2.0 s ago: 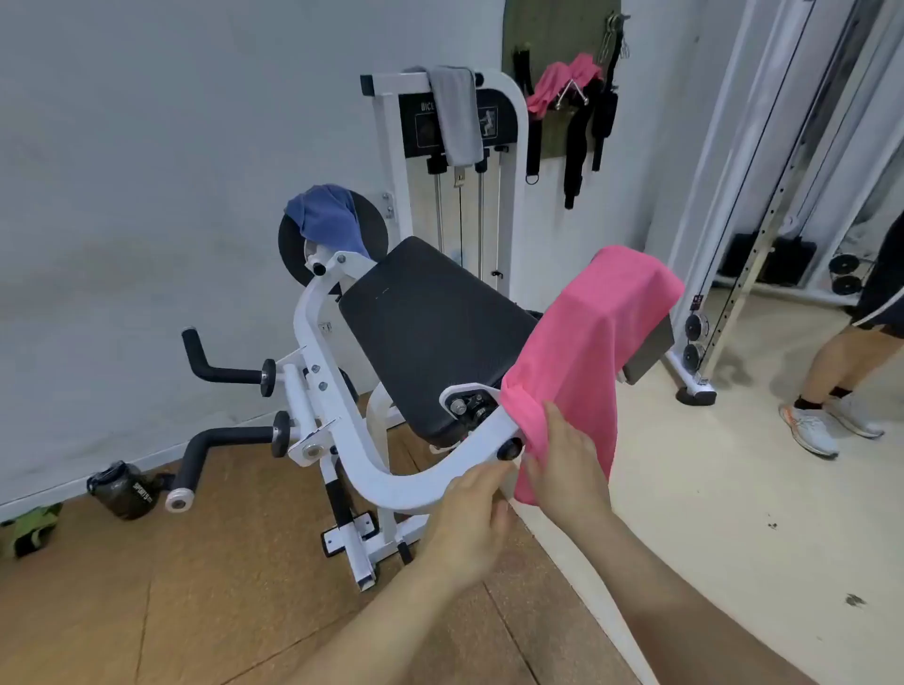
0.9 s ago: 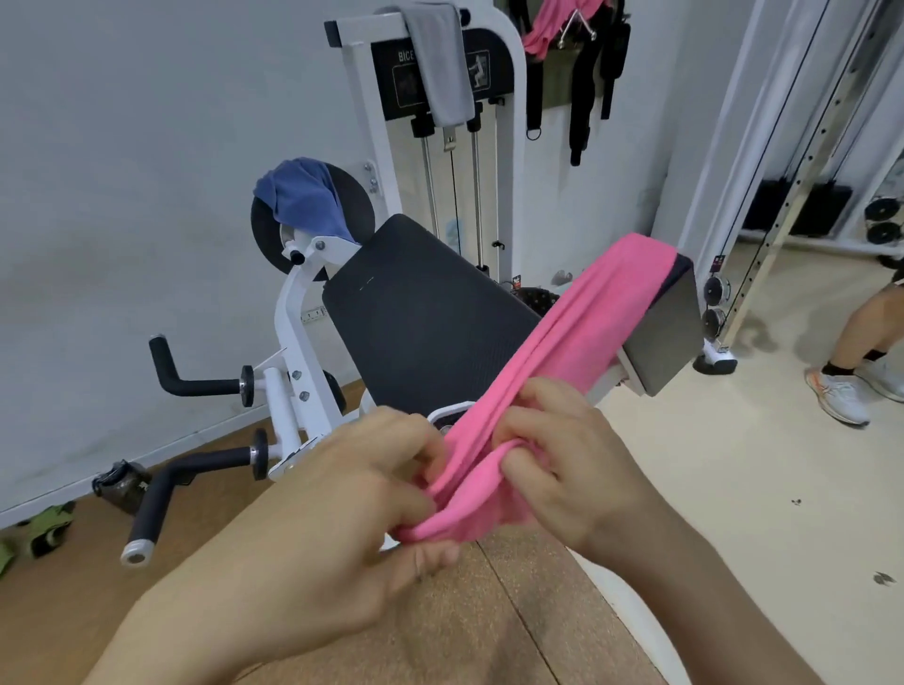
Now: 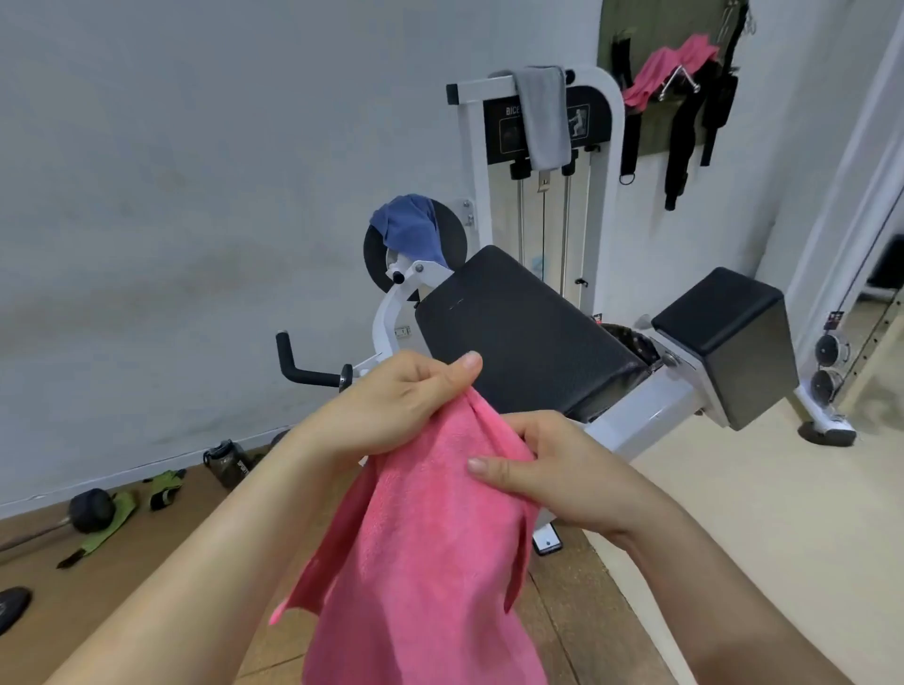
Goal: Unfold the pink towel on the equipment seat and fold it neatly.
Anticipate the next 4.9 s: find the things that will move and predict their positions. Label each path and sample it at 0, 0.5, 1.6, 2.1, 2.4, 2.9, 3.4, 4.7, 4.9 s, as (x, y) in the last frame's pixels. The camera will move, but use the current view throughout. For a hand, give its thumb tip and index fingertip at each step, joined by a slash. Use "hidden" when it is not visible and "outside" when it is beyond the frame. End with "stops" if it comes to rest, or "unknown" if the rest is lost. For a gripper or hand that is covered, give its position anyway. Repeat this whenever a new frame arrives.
pink towel: (431, 551) (420, 470) (406, 364) (461, 316) (480, 315) (482, 305) (472, 296) (487, 301) (493, 311)
left hand: (488, 358)/(456, 426) (326, 447)/(304, 451) (354, 291)/(362, 297) (445, 248)/(451, 248) (480, 245)/(484, 236) (485, 268)/(495, 264) (481, 360)/(488, 360) (466, 399)/(483, 383) (480, 401)/(477, 399)
right hand: (467, 459)/(460, 460) (511, 343)/(502, 338) (450, 311)/(437, 317) (507, 289)/(499, 289) (533, 290)/(529, 290) (553, 287)/(552, 280) (493, 359)/(506, 343) (606, 313)/(601, 310) (605, 329)/(604, 325)

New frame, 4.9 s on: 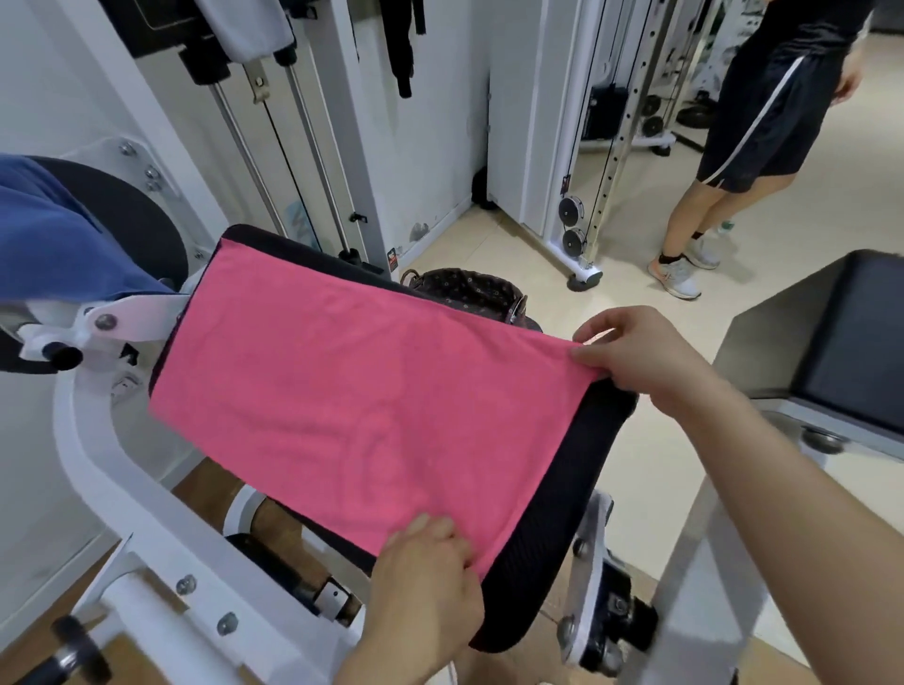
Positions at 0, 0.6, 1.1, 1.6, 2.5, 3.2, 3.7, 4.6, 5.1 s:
pink towel: (370, 395) (404, 417) (329, 399) (294, 357) (286, 366) (418, 446) (430, 443) (441, 453) (430, 443)
left hand: (457, 588)/(453, 594) (445, 536)/(460, 538) (172, 387)/(186, 370) (176, 370)/(170, 372) (212, 429)/(210, 418) (470, 570)/(462, 560) (512, 621)/(488, 597) (437, 585)/(447, 550) (505, 603)/(496, 591)
right hand: (576, 354)/(573, 349) (548, 343)/(530, 317) (264, 262)/(272, 262) (238, 233)/(236, 235) (318, 242)/(312, 231) (545, 330)/(519, 315) (568, 352)/(555, 339) (557, 328)/(533, 305) (588, 397)/(574, 408)

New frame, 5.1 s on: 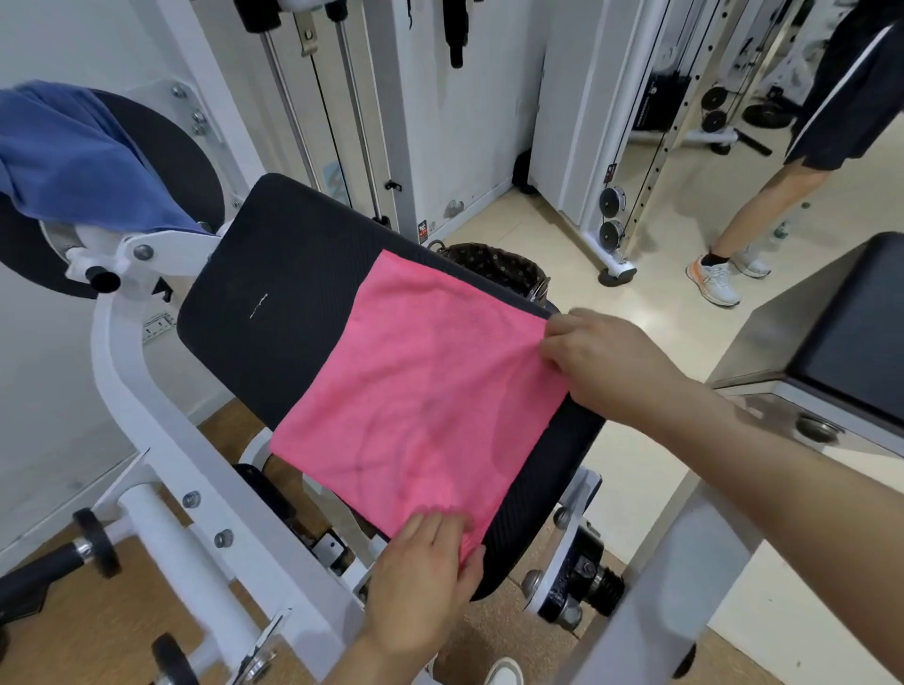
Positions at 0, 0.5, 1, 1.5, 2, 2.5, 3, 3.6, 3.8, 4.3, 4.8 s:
pink towel: (424, 395) (413, 368) (265, 472) (338, 390) (336, 341) (345, 326) (340, 323) (356, 329) (349, 328) (338, 341) (335, 298)
left hand: (476, 554)/(470, 543) (348, 457)/(359, 447) outside/(15, 387) (250, 278)/(258, 270) (313, 218)/(310, 220) (326, 196)/(328, 195) (235, 310)/(241, 304) (225, 348)/(226, 356) (218, 347)/(220, 342) (204, 367)/(219, 358) (266, 220)/(268, 213)
right hand: (586, 370)/(570, 378) (558, 387)/(548, 394) (428, 326)/(413, 327) (450, 320)/(434, 319) (467, 291)/(456, 284) (482, 276)/(473, 273) (376, 388)/(384, 384) (367, 478)/(362, 464) (357, 475)/(354, 475) (348, 473)/(344, 477) (437, 315)/(410, 312)

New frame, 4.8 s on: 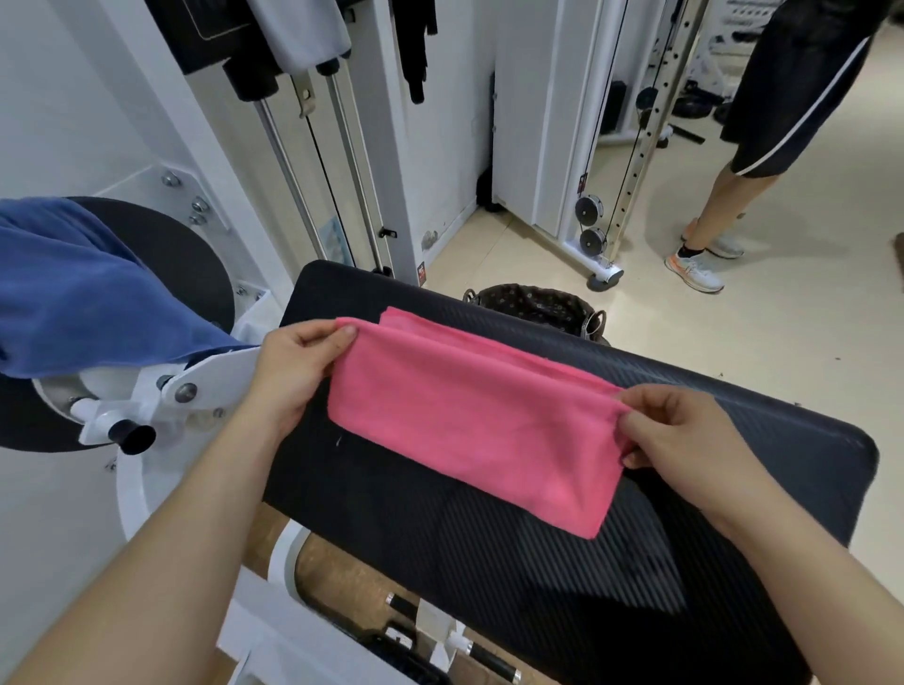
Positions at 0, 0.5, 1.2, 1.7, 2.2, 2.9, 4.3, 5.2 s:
pink towel: (480, 417) (488, 408) (489, 411) (432, 321) (471, 448) (473, 438) (477, 432) (482, 416)
left hand: (354, 329)/(358, 321) (387, 307)/(384, 301) (396, 325)/(395, 311) (305, 443)/(313, 434) (459, 609)/(466, 596) (476, 586)/(480, 565) (398, 500)/(394, 467) (366, 507)/(372, 479)
right hand: (625, 420)/(599, 425) (626, 390)/(619, 386) (612, 406)/(616, 397) (588, 256)/(553, 248) (569, 342)/(555, 346) (477, 302)/(501, 313) (462, 464)/(446, 416) (410, 579)/(430, 549)

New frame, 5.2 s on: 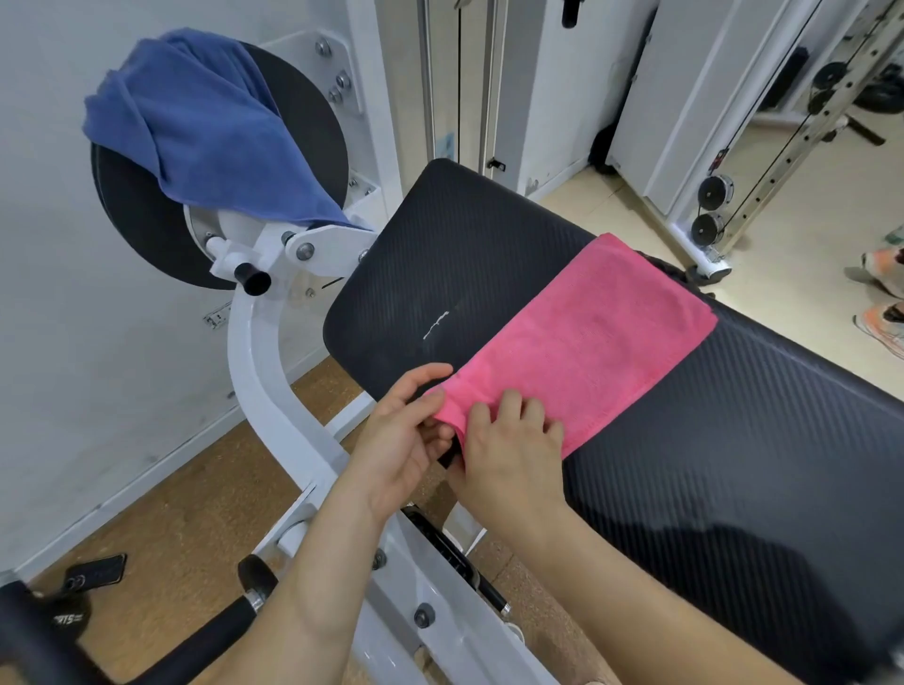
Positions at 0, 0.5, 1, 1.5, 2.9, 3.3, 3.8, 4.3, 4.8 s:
pink towel: (579, 346) (549, 391) (520, 413) (525, 401) (529, 390) (524, 390) (527, 426) (523, 455) (525, 449)
left hand: (446, 396)/(457, 374) (449, 504)/(467, 491) (481, 378)/(489, 380) (487, 333)/(494, 337) (537, 411)/(537, 351) (495, 463)/(494, 413) (476, 475)/(492, 466) (478, 447)/(490, 450) (486, 424)/(473, 423)
right hand: (466, 474)/(493, 454) (488, 498)/(507, 510) (541, 405)/(535, 367) (565, 332)/(574, 340) (556, 484)/(546, 426) (566, 453)/(551, 413) (570, 491)/(584, 491) (580, 455)/(587, 457) (584, 467)/(575, 443)

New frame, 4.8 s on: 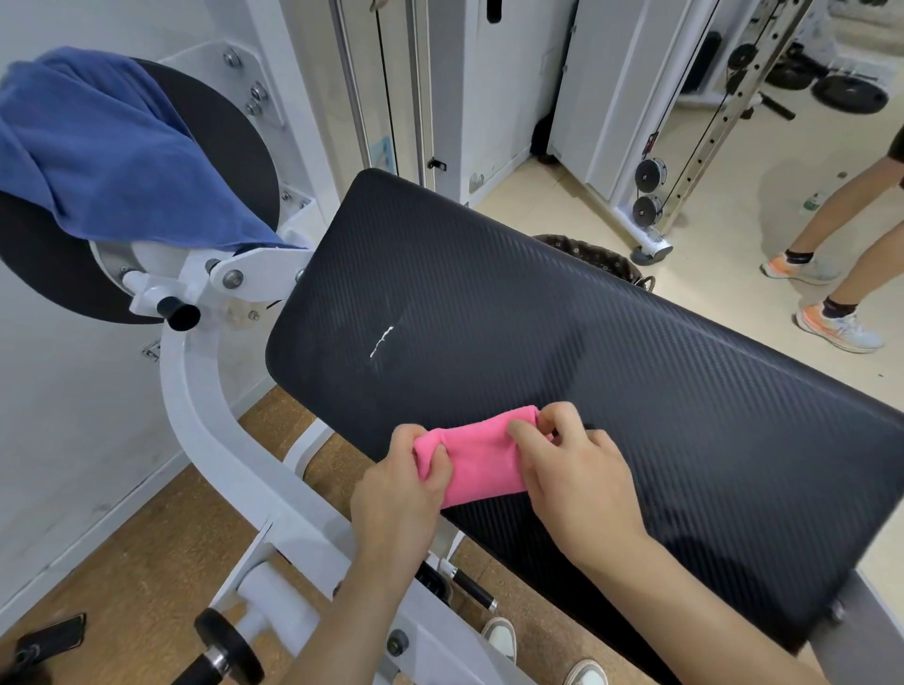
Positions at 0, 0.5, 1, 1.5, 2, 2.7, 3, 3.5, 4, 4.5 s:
pink towel: (480, 458) (481, 457) (502, 474) (684, 535) outside outside outside outside (841, 203) (615, 228)
left hand: (439, 438)/(427, 438) (468, 512)/(460, 449) (465, 480)/(480, 467) (728, 528)/(702, 487) outside outside outside outside (841, 211)/(825, 190) (597, 252)/(599, 234)
right hand: (540, 468)/(528, 446) (545, 474)/(535, 431) (531, 439)/(539, 438) (890, 457)/(743, 462) outside outside outside outside (855, 199)/(846, 188) (626, 208)/(611, 208)

